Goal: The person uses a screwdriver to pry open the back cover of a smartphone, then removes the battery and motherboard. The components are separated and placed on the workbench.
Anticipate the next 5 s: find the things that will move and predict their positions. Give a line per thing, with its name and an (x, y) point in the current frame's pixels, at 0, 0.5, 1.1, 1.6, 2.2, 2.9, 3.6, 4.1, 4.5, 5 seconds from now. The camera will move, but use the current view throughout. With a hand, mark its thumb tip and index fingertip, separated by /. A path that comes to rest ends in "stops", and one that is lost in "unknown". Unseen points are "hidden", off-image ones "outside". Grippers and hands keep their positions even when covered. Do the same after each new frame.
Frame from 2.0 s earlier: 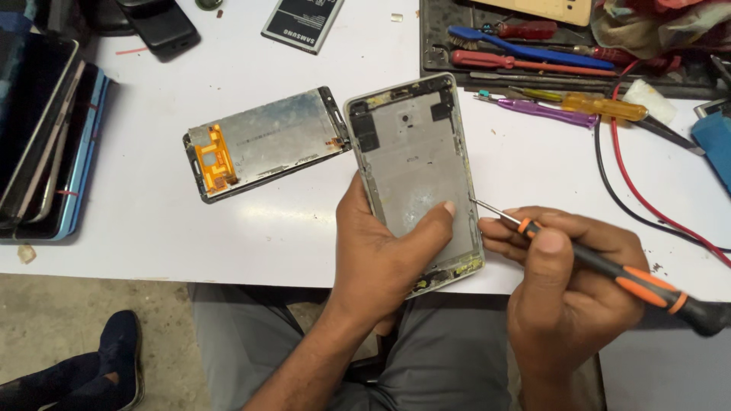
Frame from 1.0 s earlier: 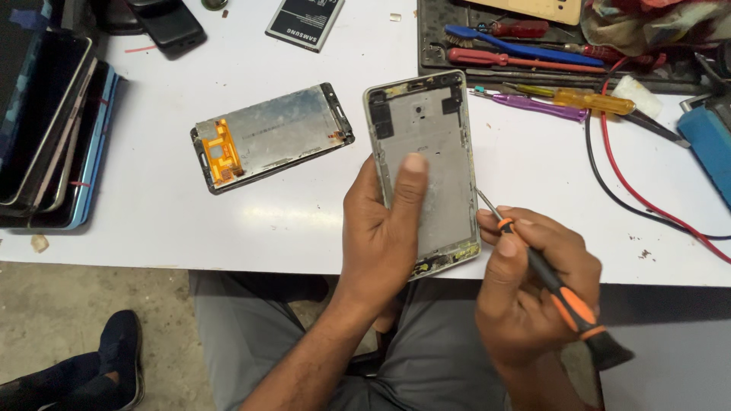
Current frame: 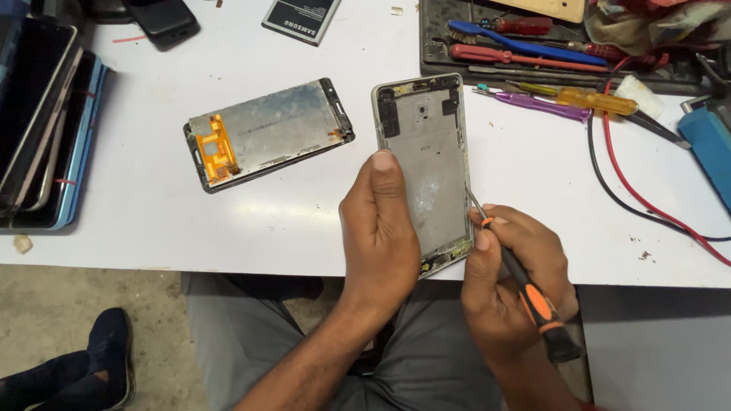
silver smartphone body without screen: (424, 177) (424, 178) (423, 171) (423, 171) (422, 171) (426, 177) (435, 168) (438, 160) (446, 162) (452, 159)
black and orange screwdriver: (520, 274) (579, 202) (580, 302) (550, 291) (546, 299) (593, 241) (577, 214) (601, 214) (550, 292) (542, 313)
left hand: (381, 160)/(426, 184) (372, 152)/(421, 155) (374, 152)/(424, 155) (374, 155)/(423, 166) (378, 163)/(419, 182) (382, 160)/(423, 180) (371, 146)/(424, 141) (447, 150)/(411, 130) (495, 171)/(443, 137) (496, 188)/(415, 113)
right hand: (490, 229)/(509, 219) (561, 184)/(538, 184) (546, 266)/(560, 250) (514, 251)/(531, 238) (511, 260)/(541, 245) (540, 221)/(541, 215) (559, 203)/(520, 212) (554, 197)/(542, 196) (495, 243)/(516, 232) (494, 264)/(505, 250)

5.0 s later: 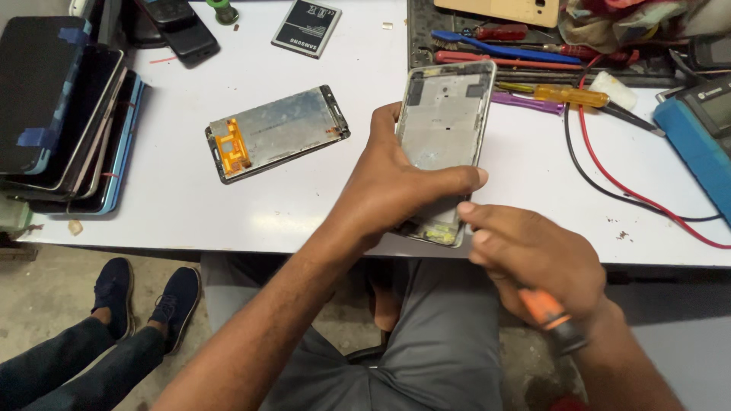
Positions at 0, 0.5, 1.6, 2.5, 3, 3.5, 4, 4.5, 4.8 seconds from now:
silver smartphone body without screen: (441, 153) (432, 154) (449, 164) (453, 165) (458, 165) (459, 165) (462, 165) stops
black and orange screwdriver: (521, 285) (555, 205) (548, 243) (614, 243) (570, 221) (605, 155) (607, 216) (604, 214) (596, 211)
left hand: (478, 174)/(409, 115) (466, 180)/(406, 115) (500, 188)/(415, 119) (490, 198)/(417, 119) (496, 198)/(422, 118) (491, 204)/(423, 117) (494, 204)/(423, 115) stops
right hand: (478, 244)/(485, 229) (533, 202)/(511, 203) (508, 202)/(536, 191) (572, 205)/(591, 196) (533, 178)/(564, 174) (615, 130)/(587, 145) (568, 183)/(598, 178) (567, 173)/(595, 171) (561, 172)/(587, 170)

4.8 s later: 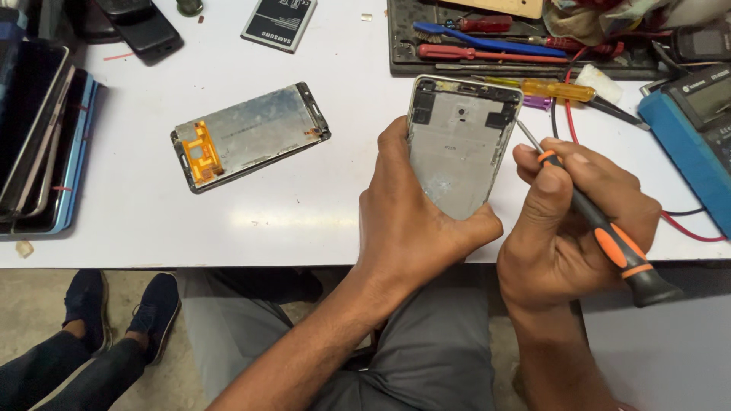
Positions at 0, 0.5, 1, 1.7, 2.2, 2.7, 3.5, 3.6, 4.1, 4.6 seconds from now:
silver smartphone body without screen: (455, 166) (460, 167) (455, 165) (456, 168) (455, 168) (454, 169) (447, 171) (419, 163) (394, 194) (401, 208)
black and orange screwdriver: (588, 211) (623, 178) (617, 151) (633, 194) (609, 188) (601, 144) (726, 188) (700, 159) (556, 172) (552, 182)
left hand: (488, 205)/(413, 113) (488, 208)/(420, 114) (492, 205)/(415, 116) (492, 206)/(419, 117) (488, 205)/(416, 117) (485, 208)/(418, 116) (469, 202)/(420, 118) (436, 185)/(415, 127) (325, 177)/(456, 176) (334, 186)/(438, 178)
right hand: (553, 172)/(578, 169) (572, 146)/(590, 147) (614, 129)/(590, 132) (597, 161)/(613, 158) (568, 152)/(581, 152) (606, 123)/(577, 126) outside/(704, 178) (707, 145)/(669, 153) (533, 161)/(517, 173) (528, 173)/(516, 183)

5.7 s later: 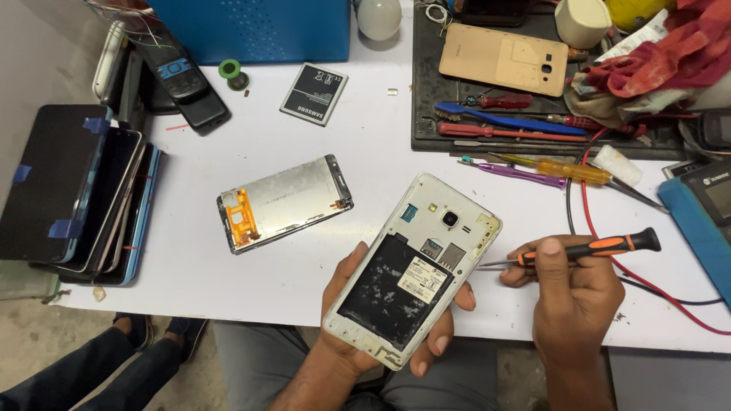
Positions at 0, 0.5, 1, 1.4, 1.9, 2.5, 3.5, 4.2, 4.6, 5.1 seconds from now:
silver smartphone body without screen: (412, 272) (416, 271) (425, 269) (423, 259) (412, 236) (415, 227) (412, 222) (402, 249) (410, 246) (413, 244)
black and orange screwdriver: (569, 252) (570, 252) (576, 249) (575, 244) (610, 235) (604, 222) (516, 261) (478, 343) (515, 330) (601, 335)
left hand: (358, 239)/(455, 248) (360, 240)/(457, 245) (367, 240)/(464, 244) (370, 230)/(462, 231) (370, 209)/(453, 202) (367, 208)/(440, 202) (428, 233)/(423, 197) (392, 261)/(427, 212) (408, 248)/(420, 220) (364, 249)/(455, 222)
right hand: (551, 241)/(531, 249) (552, 240)/(533, 250) (555, 238)/(537, 248) (558, 233)/(542, 241) (597, 224)/(581, 237) (591, 214)/(570, 242) (481, 265)/(473, 264) (447, 324)/(468, 304) (471, 316)/(479, 296) (610, 347)/(542, 311)

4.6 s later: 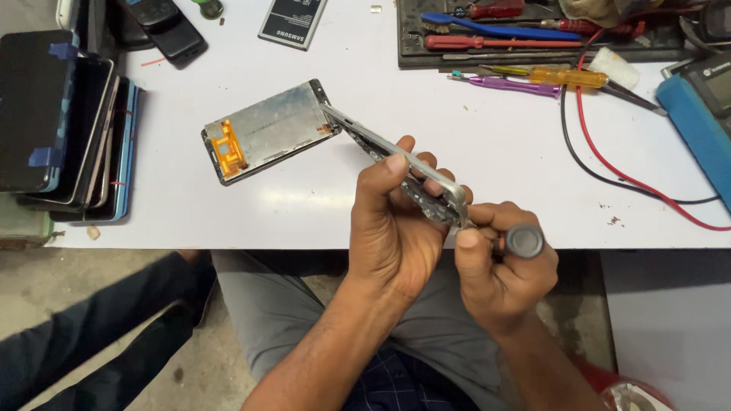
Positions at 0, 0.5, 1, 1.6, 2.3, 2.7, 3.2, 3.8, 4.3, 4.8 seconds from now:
silver smartphone body without screen: (402, 168) (404, 161) (398, 170) (391, 169) (397, 168) (398, 165) (398, 140) (391, 133) (401, 126) (407, 148)
black and orange screwdriver: (511, 242) (595, 229) (550, 289) (536, 291) (512, 320) (536, 324) (496, 205) (476, 215) (498, 201) (533, 193)
left hand: (399, 162)/(411, 144) (354, 167)/(446, 137) (348, 153)/(433, 140) (349, 153)/(418, 144) (356, 151)/(417, 143) (357, 149)/(423, 141) (419, 136)/(402, 118) (405, 118)/(397, 116) (409, 119)/(418, 121) (444, 204)/(419, 108)
right hand: (466, 232)/(474, 215) (603, 233)/(536, 219) (530, 282)/(512, 254) (481, 267)/(494, 249) (493, 308)/(512, 273) (523, 312)/(533, 273) (467, 184)/(459, 172) (441, 201)/(447, 179) (473, 173)/(469, 160) (500, 159)/(488, 151)

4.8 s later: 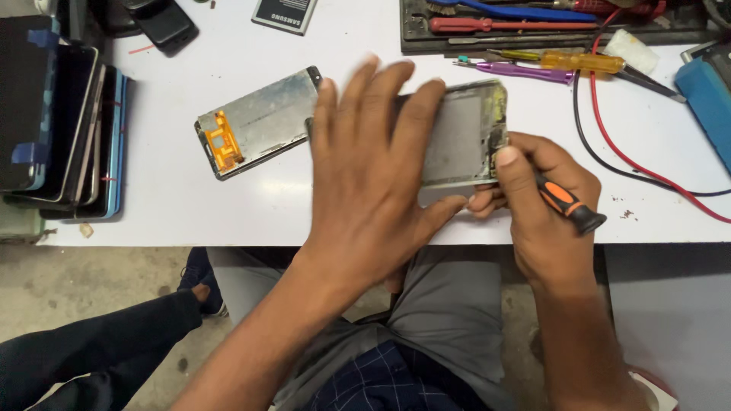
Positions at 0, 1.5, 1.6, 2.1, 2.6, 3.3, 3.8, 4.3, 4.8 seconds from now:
silver smartphone body without screen: (411, 139) (393, 163) (394, 162) (394, 163) (398, 168) (401, 158) (389, 158) stops
black and orange screwdriver: (543, 185) (553, 215) (554, 216) (517, 240) (551, 221) (618, 181) (563, 169) (549, 126) (571, 139)
left hand: (450, 198)/(425, 97) (442, 198)/(411, 128) (441, 198)/(411, 129) (443, 210)/(413, 139) (447, 216)/(418, 141) (436, 199)/(406, 123) (436, 198)/(417, 121) (441, 200)/(423, 123) (442, 205)/(416, 119)
right hand: (508, 150)/(495, 141) (515, 191)/(527, 180) (517, 191)/(529, 180) (491, 202)/(504, 193) (511, 188)/(521, 183) (582, 175)/(557, 168) (512, 168)/(509, 179) (493, 144)/(499, 154) (510, 150)/(513, 169)

